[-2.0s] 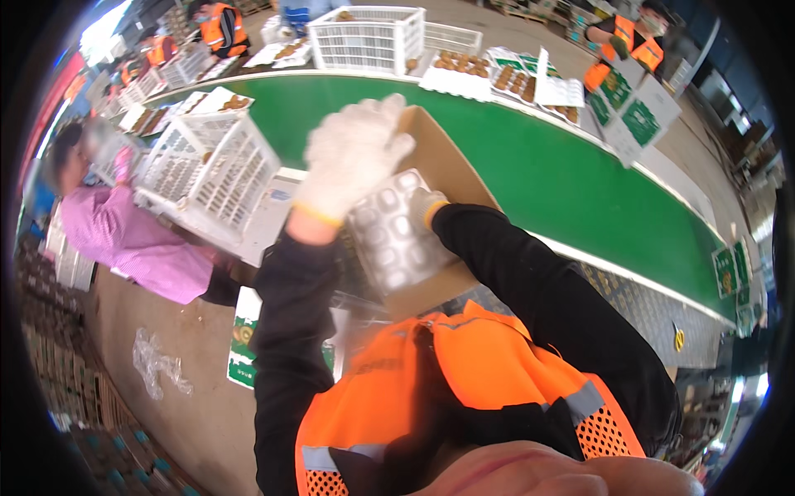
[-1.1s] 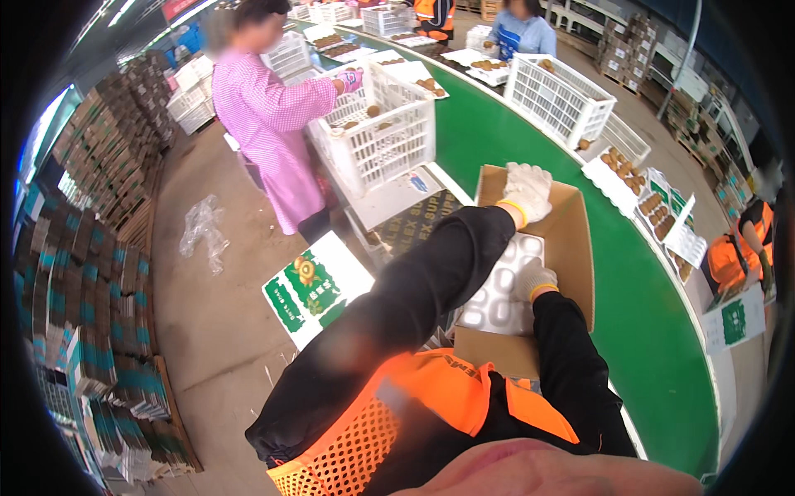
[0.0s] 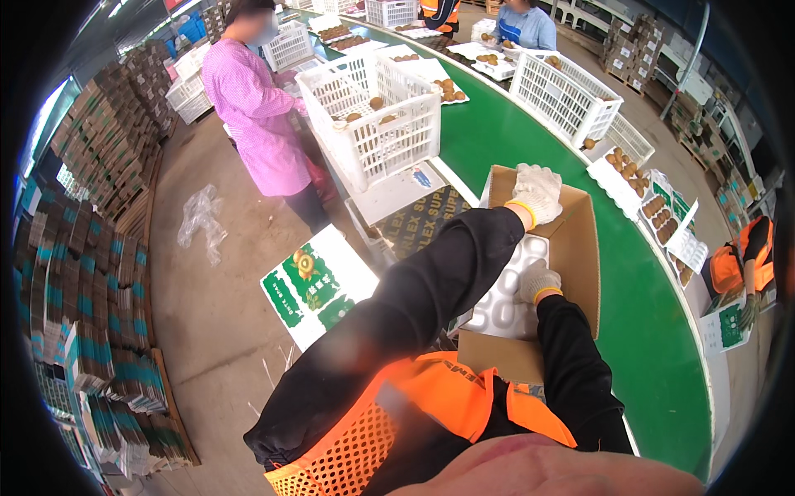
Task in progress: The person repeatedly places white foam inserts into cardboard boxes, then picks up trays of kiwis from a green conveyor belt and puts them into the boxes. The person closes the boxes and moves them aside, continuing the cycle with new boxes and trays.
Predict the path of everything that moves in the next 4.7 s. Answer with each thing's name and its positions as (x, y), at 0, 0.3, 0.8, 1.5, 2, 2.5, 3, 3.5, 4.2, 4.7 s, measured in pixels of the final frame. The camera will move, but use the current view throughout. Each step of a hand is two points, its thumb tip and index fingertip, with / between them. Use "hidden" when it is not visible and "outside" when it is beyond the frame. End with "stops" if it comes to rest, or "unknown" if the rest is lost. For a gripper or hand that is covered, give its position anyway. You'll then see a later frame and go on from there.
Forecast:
green and white cardboard kiwi box: (532, 273) (532, 273) (536, 275) (533, 277) (534, 275) (533, 272) (533, 271) (530, 268) (518, 254) (513, 256)
white foam kiwi tray: (507, 288) (504, 286) (507, 286) (504, 286) (505, 286) (507, 287) (506, 286) (511, 287) (498, 273) (488, 261)
left hand: (556, 205)/(547, 184) (552, 202)/(544, 186) (556, 202)/(546, 186) (555, 203)/(546, 186) (556, 202)/(546, 187) (556, 204)/(548, 187) (555, 202)/(545, 187) (538, 184)/(539, 180) (515, 166)/(516, 159) (506, 163)/(508, 159)
right hand: (515, 300)/(540, 266) (512, 301)/(532, 269) (516, 295)/(534, 272) (515, 294)/(539, 268) (517, 294)/(538, 267) (513, 300)/(544, 266) (512, 301)/(540, 266) (515, 298)/(531, 279) (509, 267)/(526, 251) (502, 282)/(516, 252)

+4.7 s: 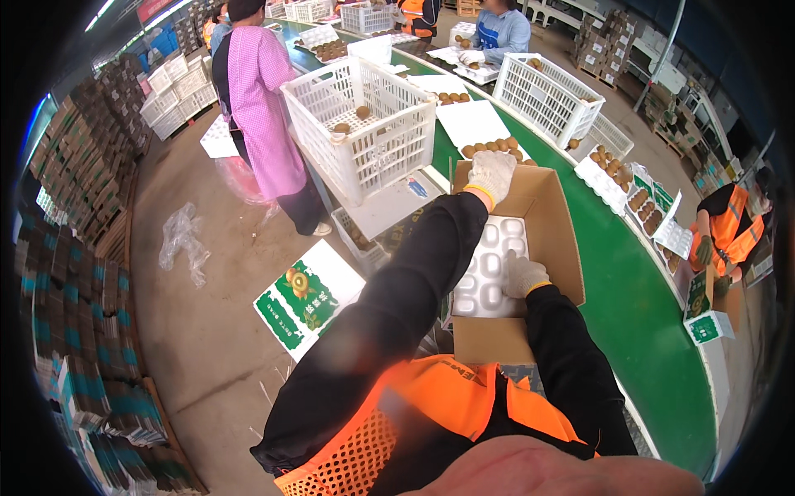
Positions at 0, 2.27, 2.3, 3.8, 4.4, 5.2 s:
green and white cardboard kiwi box: (515, 260) (442, 263) (439, 264) (441, 261) (474, 246) (487, 255)
white foam kiwi tray: (489, 267) (454, 261) (452, 262) (448, 258) (475, 260) hidden
white foam kiwi tray: (482, 134) (577, 266) (579, 267) (620, 324) (626, 308) (488, 247)
left hand: (505, 171)/(505, 167) (456, 172)/(442, 149) (453, 172)/(439, 150) (450, 163)/(436, 146) (412, 227)/(384, 204) (433, 278)/(439, 267)
right hand: (505, 286)/(516, 256) (591, 326)/(598, 329) (592, 331)/(604, 332) (626, 334)/(624, 343) (647, 312)/(637, 309) (510, 221)/(511, 216)

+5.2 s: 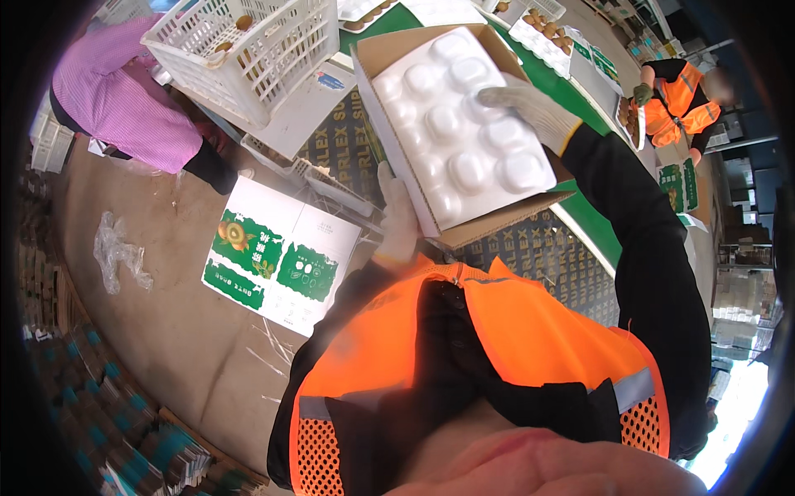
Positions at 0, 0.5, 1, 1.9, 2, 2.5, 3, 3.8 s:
green and white cardboard kiwi box: (457, 136) (459, 133) (563, 139) (633, 187) stops
white foam kiwi tray: (462, 126) (457, 129) (548, 133) hidden hidden hidden hidden hidden
green and white cardboard kiwi box: (280, 254) (280, 254) (280, 254) (280, 254) (282, 257) (268, 255) (256, 255) (286, 251)
left hand: (393, 178)/(391, 163) (387, 166)/(400, 176) (491, 205)/(484, 184) (324, 290)/(295, 303) (317, 337)/(303, 348) (300, 319)/(298, 327) (284, 310)/(290, 309) (290, 259)/(281, 267)
right hand: (480, 91)/(471, 86) (461, 163)/(459, 159) (581, 221)/(582, 214) (497, 291)/(490, 281) (478, 289)/(467, 280) (344, 233)/(354, 210) (334, 261)/(342, 255) (369, 231)/(374, 223)

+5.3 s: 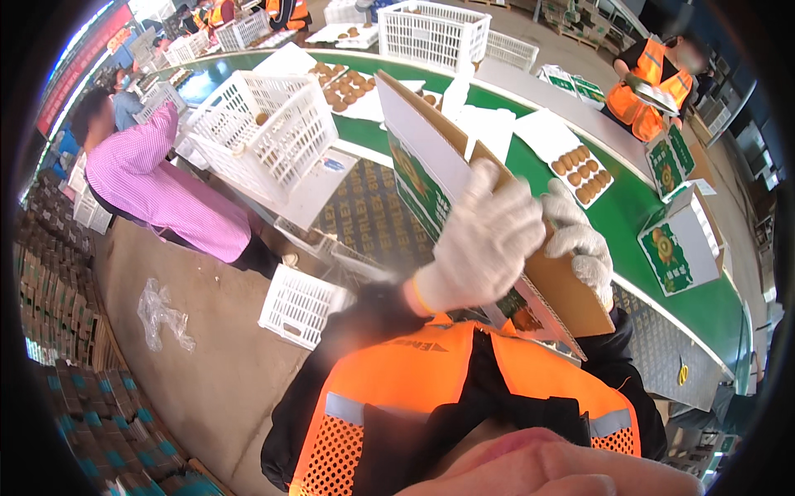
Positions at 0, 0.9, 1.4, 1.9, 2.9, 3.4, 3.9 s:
green and white cardboard kiwi box: (466, 205) (518, 196) (517, 195) (497, 207) (379, 156) (357, 168) (332, 200)
white foam kiwi tray: (484, 130) (484, 130) (484, 130) (484, 130) (484, 130) (484, 130) (528, 165)
left hand: (529, 250)/(528, 234) (523, 234)/(503, 228) (553, 193)/(552, 184) (507, 189)/(479, 151) (366, 244)/(353, 233) (321, 156)/(322, 132) (288, 168)/(291, 156)
right hand: (579, 268)/(552, 256) (577, 205)/(594, 163) (565, 155)/(571, 157) (566, 140)/(599, 130) (430, 179)/(446, 168) (399, 204)/(397, 189) (546, 181)/(540, 186)

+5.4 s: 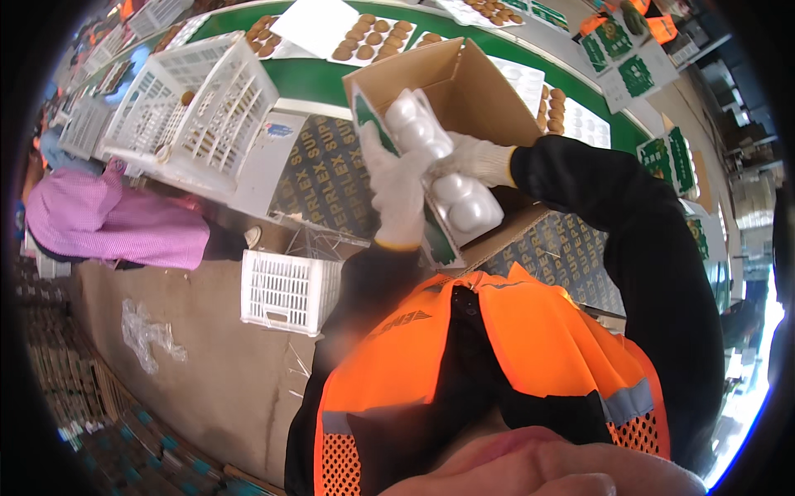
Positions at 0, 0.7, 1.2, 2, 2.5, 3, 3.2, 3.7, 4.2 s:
green and white cardboard kiwi box: (447, 149) (446, 153) (398, 169) (369, 174) (380, 172) (421, 152) (430, 145) (436, 152) (435, 155)
white foam kiwi tray: (441, 164) (497, 160) (462, 166) (424, 168) (434, 170) (492, 154) (497, 149) (440, 167) hidden
white foam kiwi tray: (574, 122) (574, 122) (584, 147) (592, 238) (568, 217) (540, 236) (547, 234) (621, 119) (427, 151)
left hand: (426, 149)/(382, 112) (390, 156)/(354, 116) (336, 173)/(317, 144) (304, 177)/(293, 157) (307, 185)/(299, 163) (367, 155)/(354, 122) (374, 145)/(361, 113) (383, 143)/(358, 114) (383, 151)/(349, 116)
right hand: (430, 171)/(426, 152) (561, 69)/(561, 57) (611, 182)/(607, 181) (577, 282)/(593, 274) (566, 201)/(575, 185) (557, 226)/(552, 219) (562, 225)/(555, 212) (690, 112)/(675, 94) (438, 113)/(436, 116)

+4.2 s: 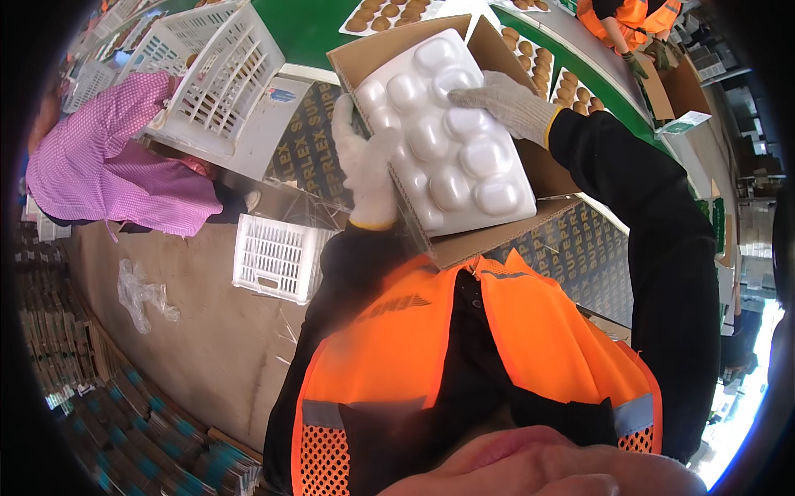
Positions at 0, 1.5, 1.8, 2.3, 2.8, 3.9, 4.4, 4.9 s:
green and white cardboard kiwi box: (453, 139) (431, 138) (421, 137) (445, 134) (451, 133) (462, 135) (443, 135) (403, 134)
white foam kiwi tray: (445, 134) (451, 144) (447, 151) (469, 146) (472, 145) hidden hidden hidden
white foam kiwi tray: (578, 97) (536, 77) (565, 108) (547, 218) (538, 232) (465, 123) (440, 156) (412, 137)
white foam kiwi tray: (522, 56) (522, 56) (522, 56) (522, 56) (522, 56) (522, 56) (522, 56) (561, 112)
left hand: (398, 129)/(363, 89) (370, 145)/(337, 108) (351, 149)/(326, 114) (380, 131)/(349, 93) (381, 123)/(374, 95) (393, 118)/(354, 88) (432, 209)/(415, 182) (439, 201)/(428, 180)
right hand: (460, 95)/(457, 98) (499, 73)/(506, 66) (555, 133)/(556, 135) (586, 251)/(600, 249) (570, 226)/(563, 218) (489, 81)/(476, 68) (461, 142)/(456, 134) (562, 172)/(572, 153)

